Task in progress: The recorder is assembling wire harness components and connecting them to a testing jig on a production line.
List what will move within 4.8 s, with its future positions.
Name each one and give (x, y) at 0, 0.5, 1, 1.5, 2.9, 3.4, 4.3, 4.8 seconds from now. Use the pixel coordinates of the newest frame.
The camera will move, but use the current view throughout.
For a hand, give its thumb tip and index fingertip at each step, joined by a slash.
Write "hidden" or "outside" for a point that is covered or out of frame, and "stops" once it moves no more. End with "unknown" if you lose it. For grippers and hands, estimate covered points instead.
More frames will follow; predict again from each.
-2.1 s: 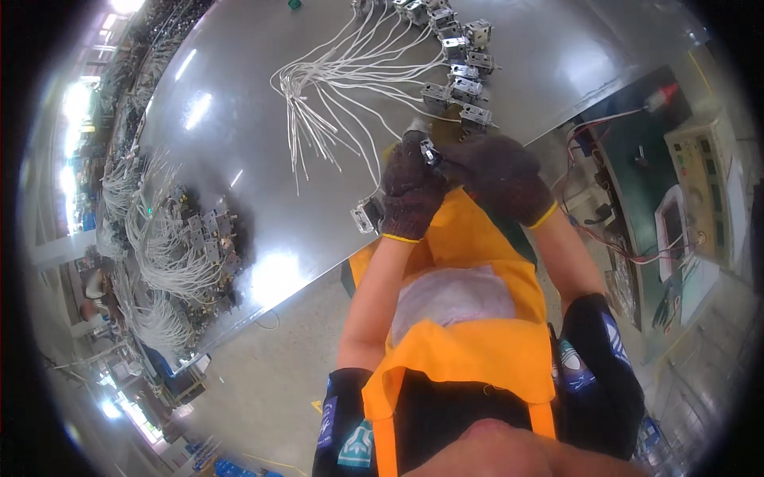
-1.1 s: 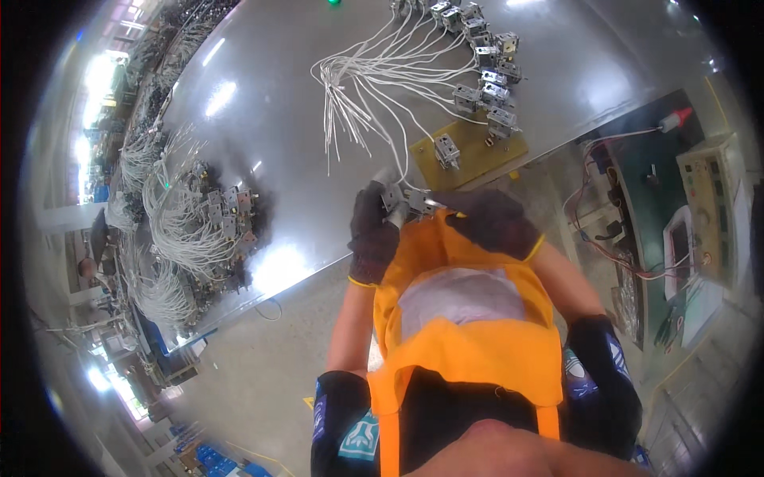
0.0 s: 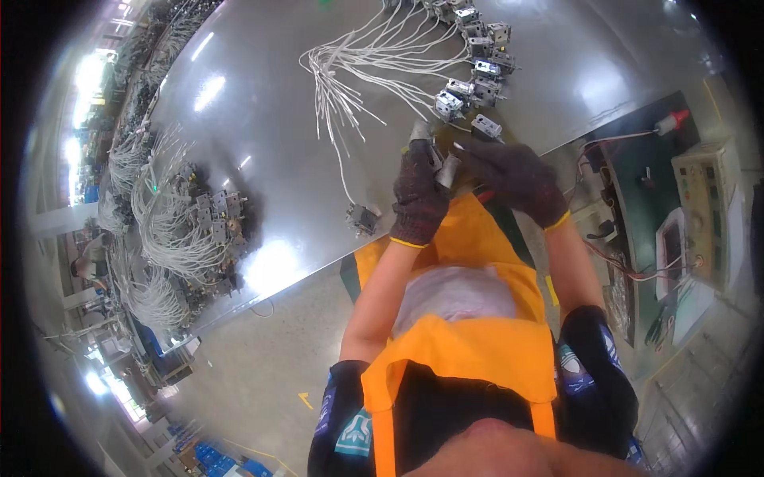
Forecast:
metal component with white wire: (362, 218) (362, 218) (362, 218) (358, 210) (424, 158) (444, 150) (448, 149) (435, 153)
small metal adjusting tool: (460, 148) (449, 168) (439, 187) (430, 204) (450, 129) hidden hidden hidden
left hand: (451, 161)/(425, 129) (458, 153)/(447, 125) (462, 151)/(452, 137) (374, 224)/(392, 191) (430, 157)/(411, 137) (467, 172)/(443, 132) (468, 165)/(450, 140) (438, 153)/(430, 131)
right hand: (469, 174)/(457, 148) (465, 170)/(468, 169) (471, 169)/(474, 166) (445, 210)/(433, 181) (460, 152)/(451, 126) (466, 171)/(469, 163) (463, 167)/(467, 165) (474, 170)/(479, 167)

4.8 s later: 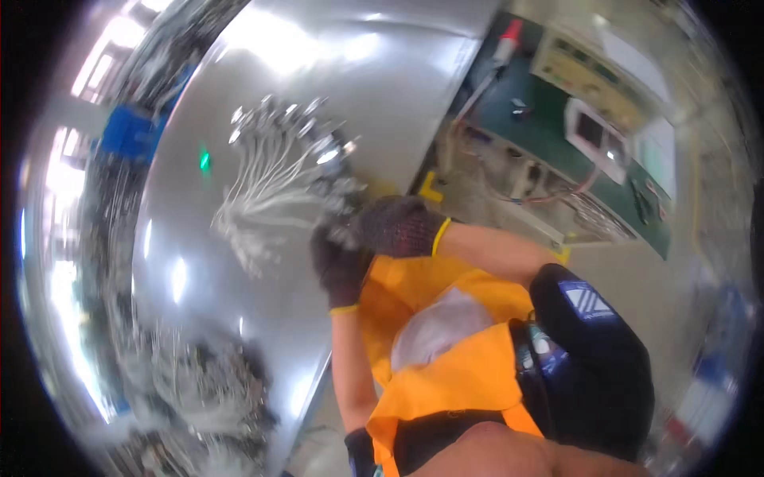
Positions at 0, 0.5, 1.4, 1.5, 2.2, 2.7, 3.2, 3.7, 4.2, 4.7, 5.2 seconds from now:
bundle of white-wired metal components: (284, 173) (284, 173) (289, 193) (299, 187) (304, 207) (292, 223) (245, 222) stops
metal component with white wire: hidden hidden hidden hidden hidden hidden (292, 182) (304, 174) (333, 190) (325, 197) (319, 201)
left hand: (349, 231)/(334, 217) (213, 193)/(216, 188) (223, 216)/(209, 205) (240, 215)/(221, 200) (233, 210)/(230, 201) (225, 187)/(223, 181) (306, 208)/(260, 188) (336, 204)/(290, 195) (339, 214)/(319, 207) (347, 205)/(312, 178) (344, 206)/(313, 186)
right hand: (373, 226)/(378, 220) (529, 119)/(536, 107) (300, 94)/(290, 90) (233, 146)/(226, 142) (236, 167)/(235, 163) (320, 159)/(322, 158) (346, 165)/(338, 158) (320, 171)/(298, 169) (348, 195)/(319, 181) (350, 197)/(334, 189) (295, 167)/(298, 143)

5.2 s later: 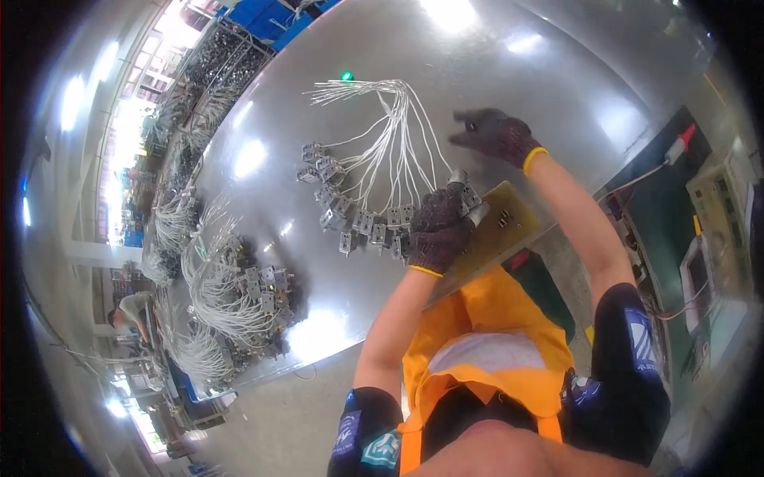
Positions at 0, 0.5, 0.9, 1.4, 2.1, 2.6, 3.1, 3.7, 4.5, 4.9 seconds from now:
bundle of white-wired metal components: (382, 165) (376, 198) (366, 197) stops
metal component with white wire: (467, 194) (477, 243) (473, 242) (459, 247) (496, 220) (507, 216) (505, 217) (509, 218) (506, 215) (506, 213)
small metal adjusting tool: hidden hidden hidden (557, 281) (540, 254) (541, 249) (535, 249) (515, 240) (511, 231) hidden
left hand: (481, 209)/(463, 174) (483, 258)/(468, 221) (487, 253)/(469, 213) (460, 261)/(446, 225) (494, 235)/(480, 201) (504, 234)/(489, 200) (503, 234)/(487, 200) (508, 231)/(491, 196) (508, 225)/(492, 194) (515, 219)/(493, 201)
right hand: (455, 145)/(463, 121) (404, 129)/(417, 121) (428, 109)/(439, 107) (564, 258)/(550, 262) (542, 265)/(536, 252) (546, 257)/(540, 245) (539, 258)/(534, 243) (516, 254)/(515, 235) (512, 247)/(506, 230) (524, 247)/(516, 238)

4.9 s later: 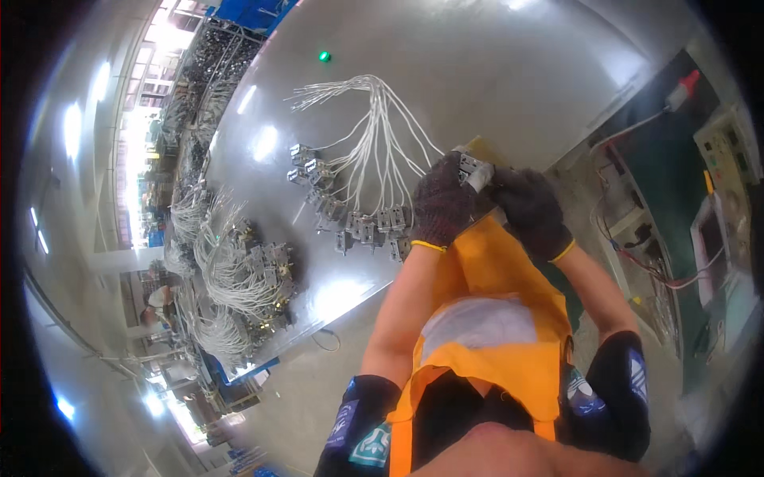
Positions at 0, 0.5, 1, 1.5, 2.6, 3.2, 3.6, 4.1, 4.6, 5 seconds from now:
metal component with white wire: (470, 167) (472, 173) (460, 182) (413, 217) (423, 195) (418, 203) (416, 198) (451, 129) (409, 42) (409, 42)
small metal adjusting tool: hidden hidden hidden hidden hidden hidden hidden hidden (481, 208) (464, 231)
left hand: (485, 173)/(463, 157) (474, 190)/(459, 153) (458, 198)/(444, 164) (415, 230)/(401, 200) (447, 197)/(430, 175) (450, 201)/(431, 178) (442, 225)/(412, 201) (442, 230)/(426, 203) (444, 213)/(423, 186) (444, 214)/(424, 184)
right hand: (500, 201)/(489, 192) (492, 214)/(481, 205) (479, 226)/(467, 216) (431, 259)/(420, 249) (461, 224)/(447, 223) (470, 212)/(464, 219) (464, 219)/(456, 209) (487, 142)/(476, 135) (489, 213)/(483, 202) (470, 237)/(468, 222)

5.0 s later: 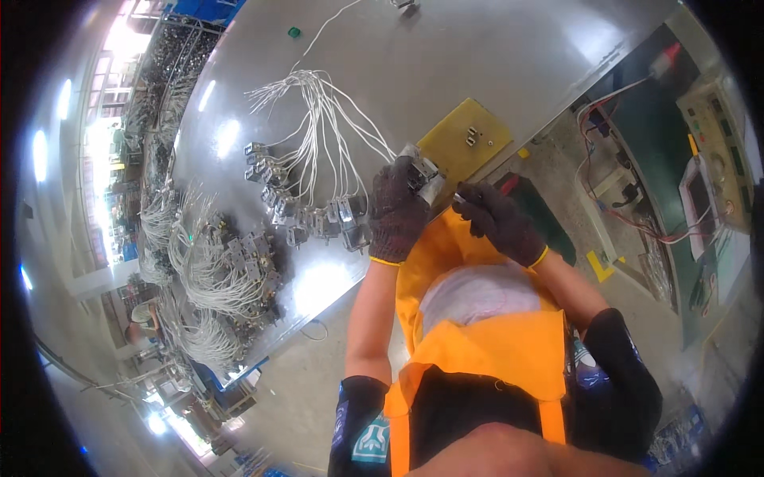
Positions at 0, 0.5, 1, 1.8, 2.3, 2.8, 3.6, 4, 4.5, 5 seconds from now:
left hand: (437, 182)/(414, 152) (442, 171)/(418, 149) (446, 170)/(422, 153) (458, 155)/(442, 129) (459, 163)/(430, 138) (429, 183)/(405, 154) (439, 179)/(418, 154) (439, 158)/(418, 146) (435, 194)/(404, 152) (438, 174)/(415, 139)
right hand: (467, 204)/(462, 189) (452, 190)/(443, 170) (457, 191)/(450, 175) (469, 169)/(458, 152) (466, 175)/(459, 178) (466, 176)/(453, 172) (453, 204)/(446, 190) (451, 194)/(441, 189) (452, 189)/(447, 193) (479, 153)/(472, 145)

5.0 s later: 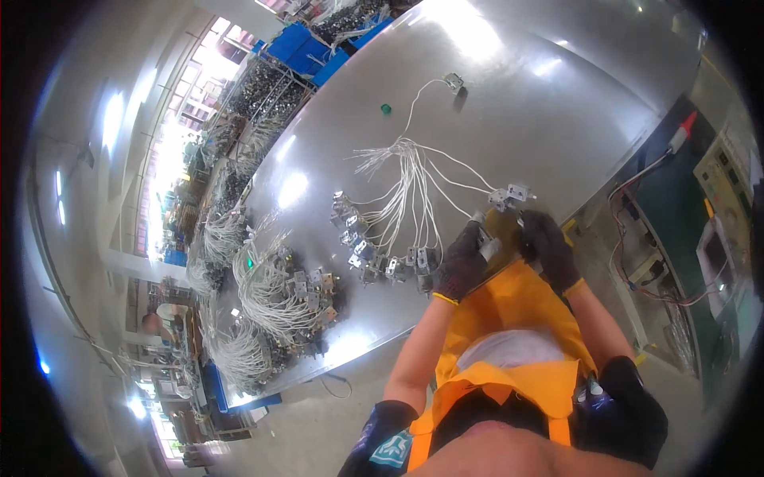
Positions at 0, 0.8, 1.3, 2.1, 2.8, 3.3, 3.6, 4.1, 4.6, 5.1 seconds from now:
small metal adjusting tool: hidden hidden hidden hidden (473, 242) (506, 197) (518, 242) hidden hidden hidden
left hand: (493, 245)/(479, 214) (501, 230)/(491, 219) (498, 233)/(488, 216) (431, 282)/(449, 265) (463, 270)/(456, 246) (477, 242)/(461, 219) (490, 242)/(468, 218) (502, 241)/(478, 215) (505, 231)/(488, 214) (507, 230)/(489, 215)
right hand: (527, 229)/(522, 222) (504, 257)/(501, 250) (508, 255)/(500, 258) (512, 216)/(505, 203) (484, 238)/(472, 237) (516, 200)/(509, 196) (527, 240)/(518, 238) (527, 265)/(524, 255) (505, 261)/(500, 252) (510, 254)/(503, 250)

